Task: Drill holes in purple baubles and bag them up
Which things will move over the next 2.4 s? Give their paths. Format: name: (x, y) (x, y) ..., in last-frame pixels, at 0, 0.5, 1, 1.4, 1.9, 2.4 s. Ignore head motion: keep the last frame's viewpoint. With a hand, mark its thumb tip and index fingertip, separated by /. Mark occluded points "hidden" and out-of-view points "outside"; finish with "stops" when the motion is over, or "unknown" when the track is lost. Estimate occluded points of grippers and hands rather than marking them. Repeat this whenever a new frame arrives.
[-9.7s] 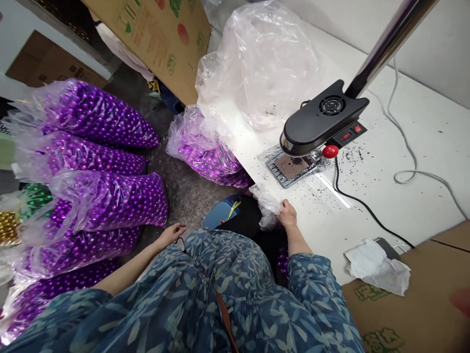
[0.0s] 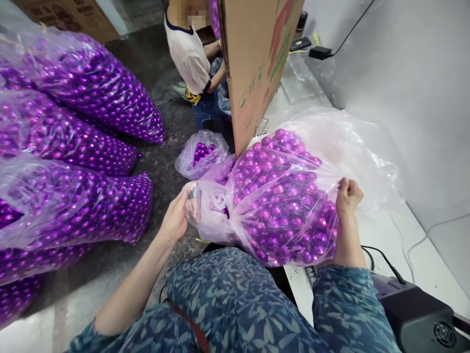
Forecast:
clear plastic bauble bag: (279, 201) (266, 204) (257, 218) (258, 219) (242, 220) (240, 217)
left hand: (192, 188)/(200, 185) (182, 180)/(184, 182) unknown
right hand: (345, 178)/(337, 186) (343, 230)/(329, 237) (194, 276)/(199, 273) (188, 266)/(192, 262) (299, 244)/(292, 241) (225, 211)/(225, 196)

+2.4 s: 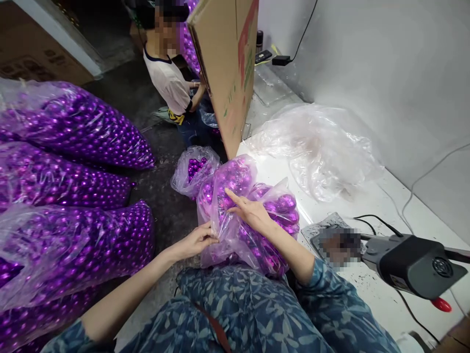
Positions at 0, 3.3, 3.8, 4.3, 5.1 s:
clear plastic bauble bag: (246, 211) (182, 205) (175, 212) (170, 217) (171, 218)
wide open plastic sack of purple baubles: hidden hidden (264, 213) (264, 213) (263, 201)
right hand: (231, 209)/(228, 196) (76, 239)/(86, 226) (249, 206)/(245, 206) (240, 205)/(237, 205) (247, 209)/(246, 213)

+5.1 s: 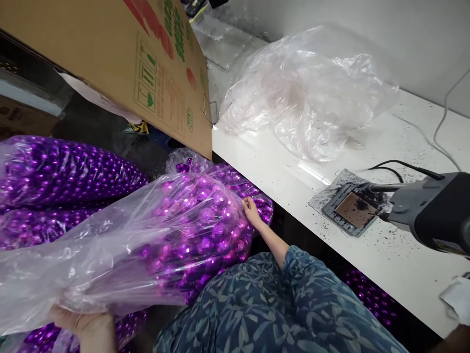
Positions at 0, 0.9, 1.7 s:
clear plastic bauble bag: (151, 245) (151, 241) (153, 226)
wide open plastic sack of purple baubles: (246, 191) (250, 206) (270, 230)
left hand: (75, 286)/(67, 259) (61, 285)/(80, 253) (60, 263)/(67, 232)
right hand: (242, 201)/(243, 204) (259, 220)/(265, 219) (256, 230)/(254, 226)

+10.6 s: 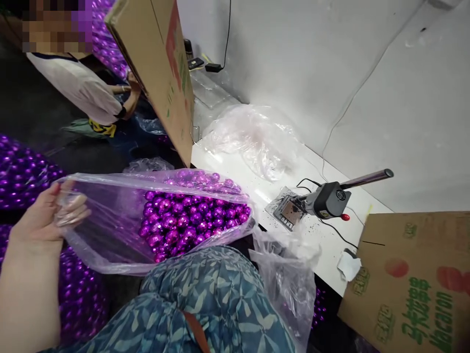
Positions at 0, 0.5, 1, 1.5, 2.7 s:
wide open plastic sack of purple baubles: (164, 217) (181, 215) (177, 218) (190, 210) (188, 217)

